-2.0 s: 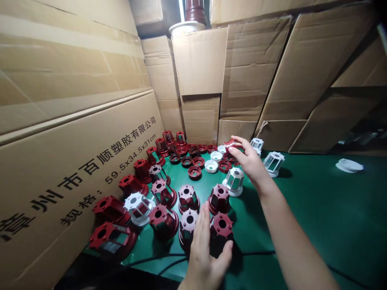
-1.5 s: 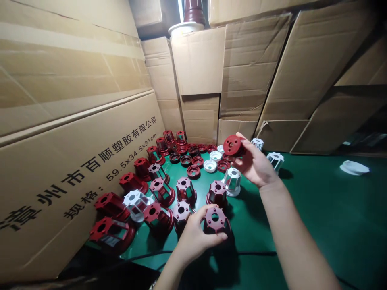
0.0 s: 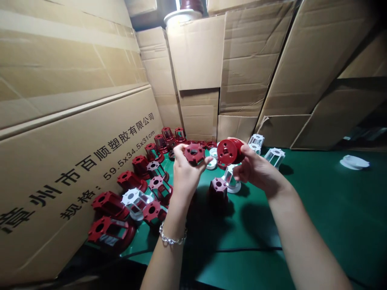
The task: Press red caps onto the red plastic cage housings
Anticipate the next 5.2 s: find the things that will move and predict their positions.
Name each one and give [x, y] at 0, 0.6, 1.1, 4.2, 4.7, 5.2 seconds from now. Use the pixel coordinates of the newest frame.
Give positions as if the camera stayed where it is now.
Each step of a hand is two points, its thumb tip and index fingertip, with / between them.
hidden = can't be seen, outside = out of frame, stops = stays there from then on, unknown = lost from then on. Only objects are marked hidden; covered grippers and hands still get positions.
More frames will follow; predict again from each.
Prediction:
red cage housing: [194, 155] [206, 161] [199, 161] hidden hidden hidden
red cage housing: hidden hidden hidden [188, 215] [193, 180] [198, 157]
round red cap: [230, 152] [231, 150] [221, 156] hidden hidden hidden
left hand: [212, 157]/[188, 149] [218, 172]/[202, 145] [208, 167]/[204, 151] [192, 215]/[171, 197] [210, 183]/[186, 165] [210, 157]/[189, 146]
right hand: [239, 146]/[226, 140] [240, 134]/[223, 151] [224, 143]/[218, 157] unknown

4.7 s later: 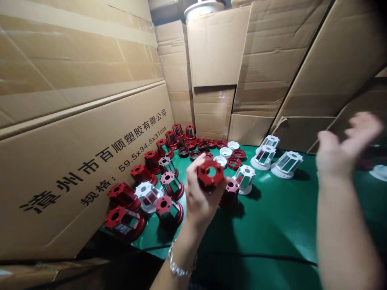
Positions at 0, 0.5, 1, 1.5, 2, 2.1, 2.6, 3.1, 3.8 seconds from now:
red cage housing: [210, 176] [213, 155] [219, 158] [213, 159] [225, 156] [225, 156] [218, 161] [214, 157] [216, 158]
round red cap: [234, 163] [234, 163] [251, 161] [251, 159] [264, 144] [261, 143] [255, 149] [249, 152] [244, 154]
left hand: [227, 181]/[203, 161] [225, 155]/[205, 142] [234, 159]/[212, 148] [227, 157]/[202, 154] [231, 162]/[220, 146] [232, 161]/[221, 146] [230, 160]/[211, 157] [226, 161]/[211, 148] [228, 161]/[229, 150]
right hand: [314, 130]/[337, 113] [242, 150]/[233, 158] [245, 160]/[242, 159] [243, 162]/[241, 158] [271, 138]/[253, 136] [268, 140]/[250, 135] [266, 130]/[247, 139] [255, 151]/[244, 145] [246, 145]/[243, 152]

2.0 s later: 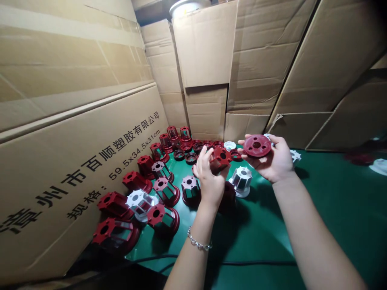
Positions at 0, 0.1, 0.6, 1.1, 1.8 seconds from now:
red cage housing: [219, 160] [219, 159] [210, 165] [207, 161] [209, 162]
round red cap: [257, 147] [253, 146] [246, 154] [239, 158] [233, 161]
left hand: [226, 165]/[212, 149] [226, 164]/[214, 149] [223, 163]/[203, 162] [219, 165]/[203, 152] [221, 165]/[222, 153]
right hand: [266, 138]/[247, 136] [262, 140]/[244, 136] [259, 131]/[241, 140] [248, 154]/[238, 147] [238, 148]/[237, 154]

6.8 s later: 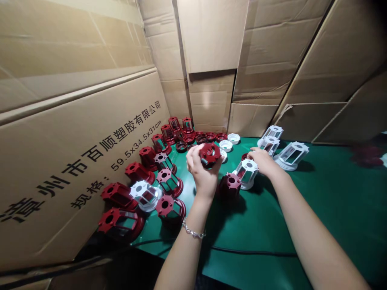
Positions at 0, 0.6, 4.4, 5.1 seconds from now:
red cage housing: [209, 155] [199, 157] hidden hidden
red cage housing: [230, 188] [230, 188] [213, 158] [179, 153]
round red cap: [248, 157] [277, 137] hidden hidden
left hand: [223, 157]/[203, 146] [214, 155]/[193, 146] [229, 161]/[206, 145] [197, 150]/[173, 151]
right hand: [252, 164]/[247, 161] [282, 131]/[270, 123] unknown

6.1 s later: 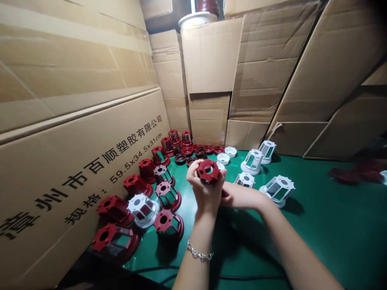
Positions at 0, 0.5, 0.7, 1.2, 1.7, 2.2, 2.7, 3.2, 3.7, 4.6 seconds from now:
red cage housing: [208, 172] [218, 170] [224, 170] [226, 171] [233, 186] [240, 197] [252, 230] [263, 210] [256, 173] [244, 167]
round red cap: [224, 193] [251, 155] [254, 152] [253, 153] [261, 158] [260, 163] [298, 191] [304, 153] [294, 150] [282, 153]
left hand: [223, 170]/[197, 164] [230, 171]/[210, 159] [235, 175]/[219, 159] [236, 176]/[220, 159] [239, 184]/[225, 166] [246, 189]/[243, 178] [261, 204]/[265, 179] [262, 182]/[259, 184] [278, 188]/[255, 163] [256, 177]/[242, 152]
right hand: [222, 197]/[218, 195] [256, 146]/[246, 140] [259, 145]/[248, 138] [261, 144]/[249, 139] [269, 150]/[252, 141] [262, 166]/[244, 152] [269, 188]/[251, 178] [279, 155]/[280, 143] [311, 137]/[285, 136] [294, 137]/[276, 135]

